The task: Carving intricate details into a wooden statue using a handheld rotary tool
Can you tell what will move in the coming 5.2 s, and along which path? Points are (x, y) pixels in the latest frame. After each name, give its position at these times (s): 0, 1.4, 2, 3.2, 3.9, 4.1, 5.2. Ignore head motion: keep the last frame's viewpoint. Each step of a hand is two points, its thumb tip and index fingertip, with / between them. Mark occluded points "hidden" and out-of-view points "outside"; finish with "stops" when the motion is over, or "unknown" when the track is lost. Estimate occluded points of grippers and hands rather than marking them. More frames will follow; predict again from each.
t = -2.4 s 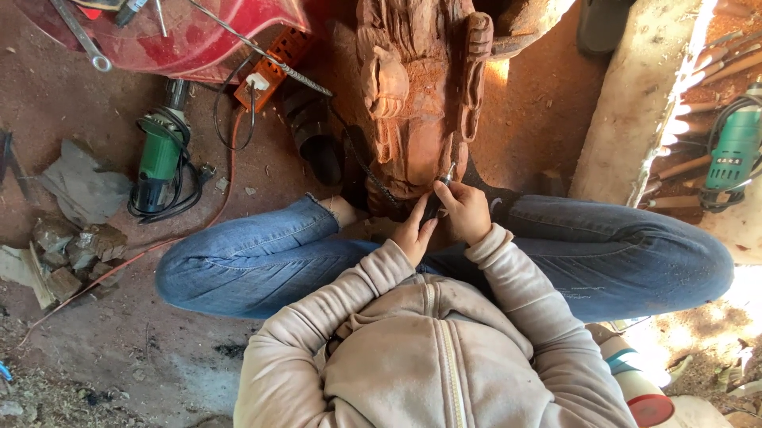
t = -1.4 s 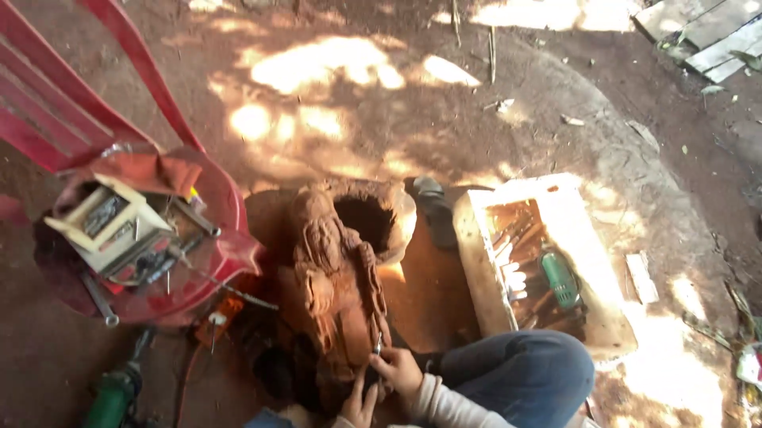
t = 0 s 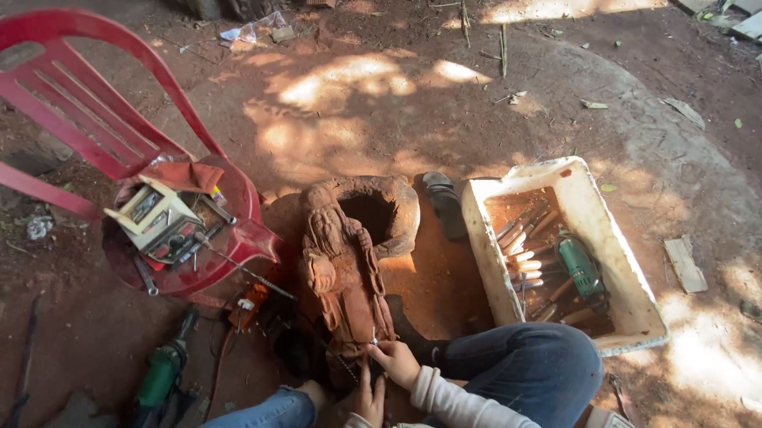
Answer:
left hand: (384, 377)/(367, 352) (378, 370)/(367, 350) (384, 368)/(368, 345) (387, 386)/(375, 367) (396, 386)/(382, 361) stops

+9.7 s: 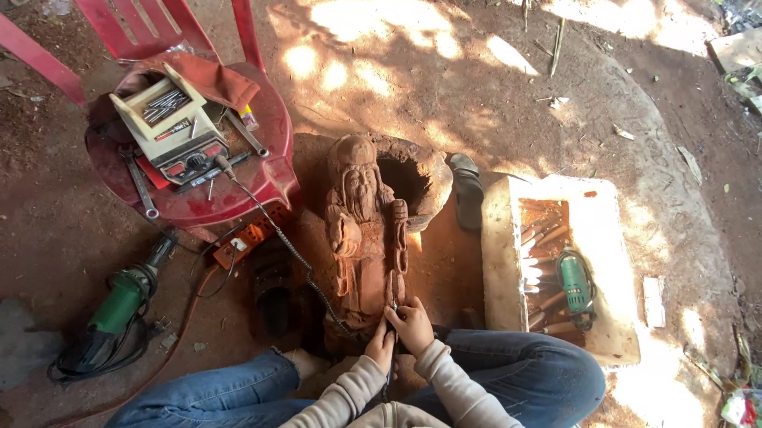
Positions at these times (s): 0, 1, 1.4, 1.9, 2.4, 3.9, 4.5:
black rotary carving handpiece: (392, 326) (382, 362) (381, 358) stops
left hand: (392, 333)/(387, 312) (384, 365)/(377, 347) (383, 370)/(376, 345) (392, 370)/(379, 343) (392, 369)/(378, 343) (391, 370)/(380, 342) (390, 375)/(377, 347)
right hand: (387, 310)/(395, 315) (377, 341)/(388, 349) (378, 337)/(388, 349) (384, 334)/(387, 344) (383, 332)/(386, 344) (386, 330)/(393, 342) (383, 331)/(392, 342)

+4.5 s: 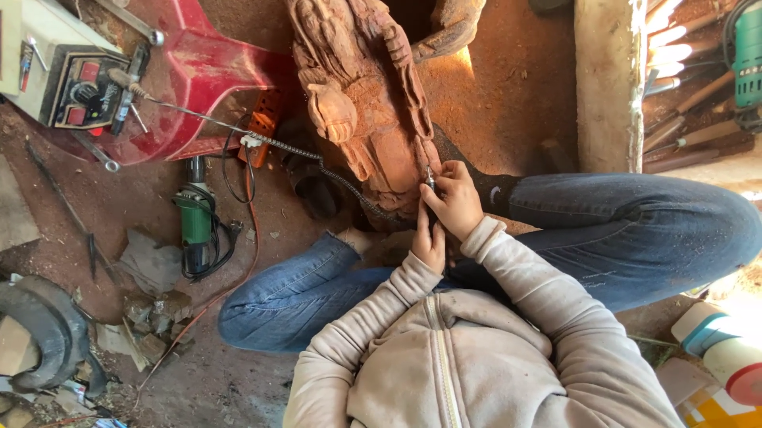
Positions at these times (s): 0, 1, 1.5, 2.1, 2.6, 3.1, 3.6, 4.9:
black rotary carving handpiece: (432, 212) (441, 206) (443, 205) (448, 205) stops
left hand: (441, 227)/(423, 201) (451, 217)/(432, 189) (450, 217)/(434, 187) (456, 215)/(439, 185) (457, 213)/(437, 182) (457, 212)/(439, 183) (453, 216)/(436, 187) (457, 221)/(441, 194)
right hand: (420, 189)/(437, 197) (428, 186)/(441, 192) (432, 183)/(443, 191) (439, 180)/(445, 189) (437, 177)/(444, 189) (438, 178)/(444, 190) stops

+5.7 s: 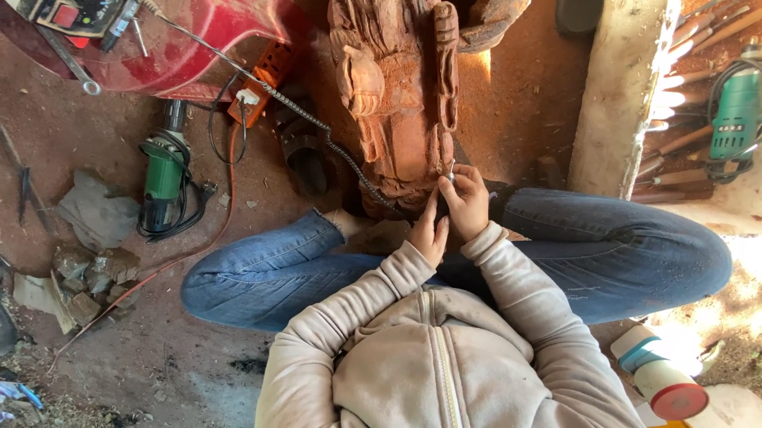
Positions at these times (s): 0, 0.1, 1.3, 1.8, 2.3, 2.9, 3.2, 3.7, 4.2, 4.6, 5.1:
black rotary carving handpiece: (442, 206) (442, 206) (441, 211) (436, 206) (439, 205) (440, 206) (444, 203) (445, 204) (439, 195) (449, 188) (451, 204)
left hand: (448, 217)/(438, 186) (449, 218)/(439, 187) (444, 222)/(436, 192) (442, 217)/(432, 190) (446, 215)/(435, 186) (447, 216)/(436, 187) (450, 215)/(440, 185) (451, 215)/(441, 186) (445, 207)/(434, 177) (461, 205)/(438, 166) (455, 213)/(442, 172)
right hand: (439, 181)/(443, 189) (440, 181)/(443, 189) (437, 187)/(445, 197) (429, 183)/(440, 191) (432, 181)/(444, 193) (433, 182)/(446, 195) (440, 179)/(446, 188) (440, 178)/(444, 183) (433, 170)/(441, 181) (442, 161)/(444, 177) (445, 161)/(438, 176)

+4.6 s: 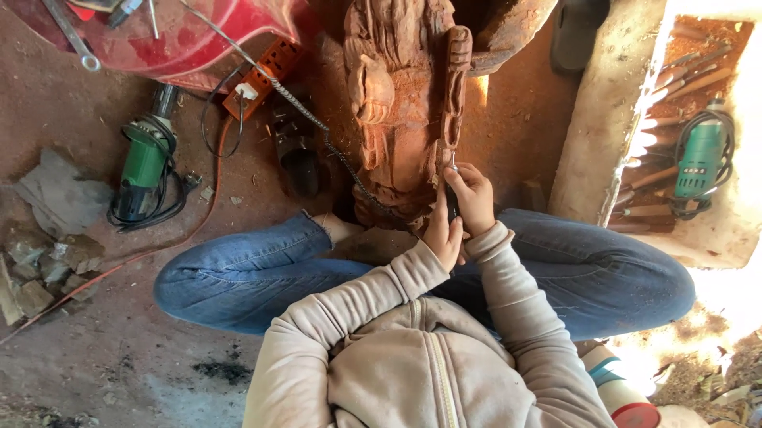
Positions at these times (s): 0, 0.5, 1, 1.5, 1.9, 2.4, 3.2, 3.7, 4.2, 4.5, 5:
black rotary carving handpiece: (451, 200) (453, 216) (440, 224) (442, 228) (444, 229) (440, 227) stops
left hand: (463, 218)/(443, 178) (458, 225)/(448, 184) (450, 230)/(426, 195) (461, 232)/(430, 198) (462, 234)/(431, 198) (456, 235)/(425, 198) (453, 237)/(424, 200) (451, 234)/(421, 197) stops
right hand: (446, 173)/(447, 189) (449, 174)/(441, 187) (430, 179)/(430, 195) (424, 179)/(421, 192) (427, 179)/(422, 192) (427, 177)/(421, 189) (424, 180)/(420, 192) (425, 175)/(421, 190) (426, 173)/(420, 185) stops

